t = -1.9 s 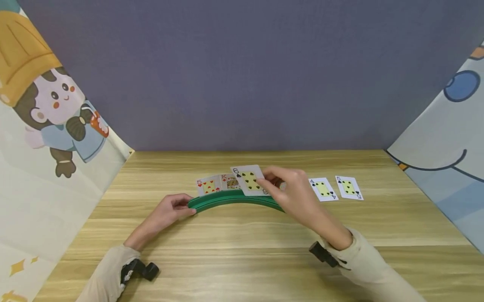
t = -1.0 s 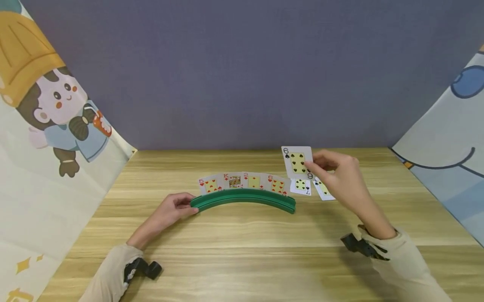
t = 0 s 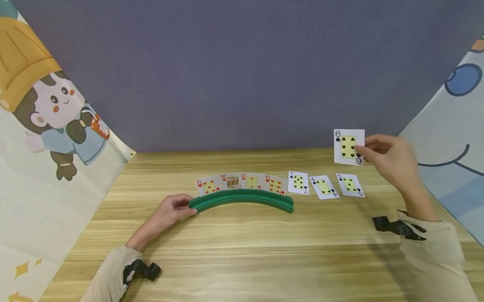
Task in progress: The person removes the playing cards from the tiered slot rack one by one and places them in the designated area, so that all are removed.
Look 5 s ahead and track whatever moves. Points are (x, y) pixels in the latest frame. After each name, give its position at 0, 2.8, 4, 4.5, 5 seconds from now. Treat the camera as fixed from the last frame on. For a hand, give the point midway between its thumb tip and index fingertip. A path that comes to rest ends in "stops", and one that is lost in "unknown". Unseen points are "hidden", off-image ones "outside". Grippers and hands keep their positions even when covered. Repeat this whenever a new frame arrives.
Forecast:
six of spades playing card: (349, 147) (382, 188) stops
right hand: (363, 147) (391, 171) (351, 158) (321, 167) (289, 176)

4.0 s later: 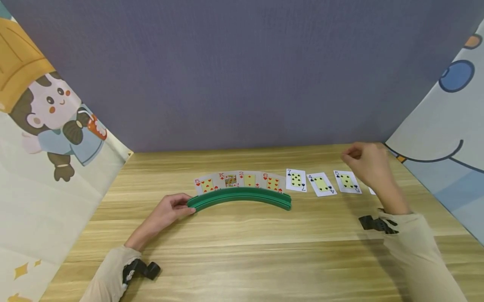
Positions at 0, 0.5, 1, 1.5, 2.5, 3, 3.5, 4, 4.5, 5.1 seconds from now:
six of hearts playing card: (273, 184) (273, 184) (273, 184) (273, 184) (281, 176) (296, 173) (304, 179) (306, 192) (304, 206) (304, 208)
right hand: (347, 156) (318, 165) (286, 174) (282, 185) (294, 178) (309, 176) (318, 180) (318, 191) (315, 204) (316, 207)

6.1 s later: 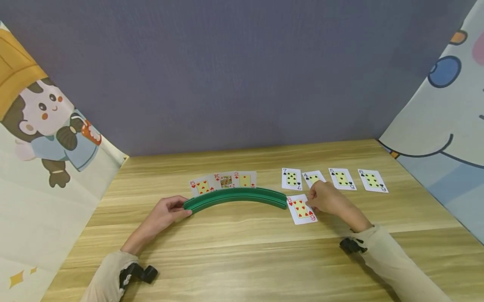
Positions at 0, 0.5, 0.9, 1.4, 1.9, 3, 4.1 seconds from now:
two of diamonds playing card: (245, 180) (245, 180) (245, 180) (245, 180) (245, 180) (251, 174) (278, 179)
right hand: (311, 205) (304, 190) (285, 182) (262, 174) (254, 178) (260, 176) (290, 180)

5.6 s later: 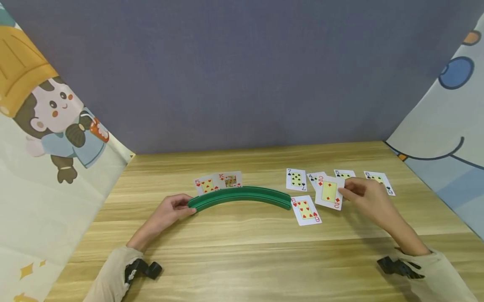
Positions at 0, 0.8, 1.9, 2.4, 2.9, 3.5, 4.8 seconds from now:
two of diamonds playing card: (329, 192) (333, 212) (335, 213) (337, 213) (335, 219) stops
right hand: (344, 191) (345, 210) (349, 212) (350, 212) (336, 201) (303, 188) (242, 174)

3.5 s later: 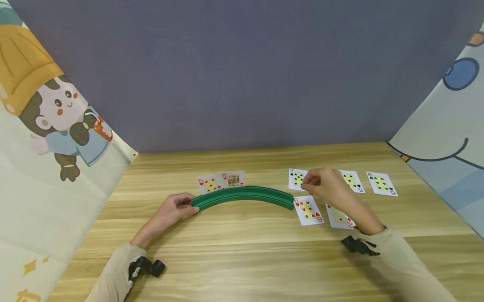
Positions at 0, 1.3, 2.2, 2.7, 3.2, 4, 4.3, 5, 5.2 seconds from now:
king of diamonds playing card: (234, 180) (234, 180) (232, 183) (233, 183) (233, 180) (240, 176) (244, 177) (257, 177) (263, 178)
right hand: (306, 188) (245, 173) (241, 185) (242, 187) (242, 183) (250, 179) (253, 180) (267, 181) (273, 182)

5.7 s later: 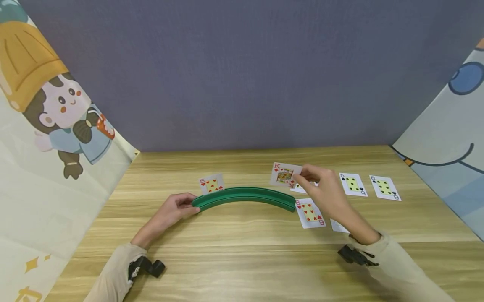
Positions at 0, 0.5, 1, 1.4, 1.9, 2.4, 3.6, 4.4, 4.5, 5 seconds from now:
king of diamonds playing card: (285, 175) (308, 179) (341, 181) (355, 190) (366, 199) (370, 211) (373, 219) stops
right hand: (298, 179) (323, 184) (355, 186) (371, 190) (380, 196) (384, 207) (387, 221) (378, 213) (373, 210) (348, 199)

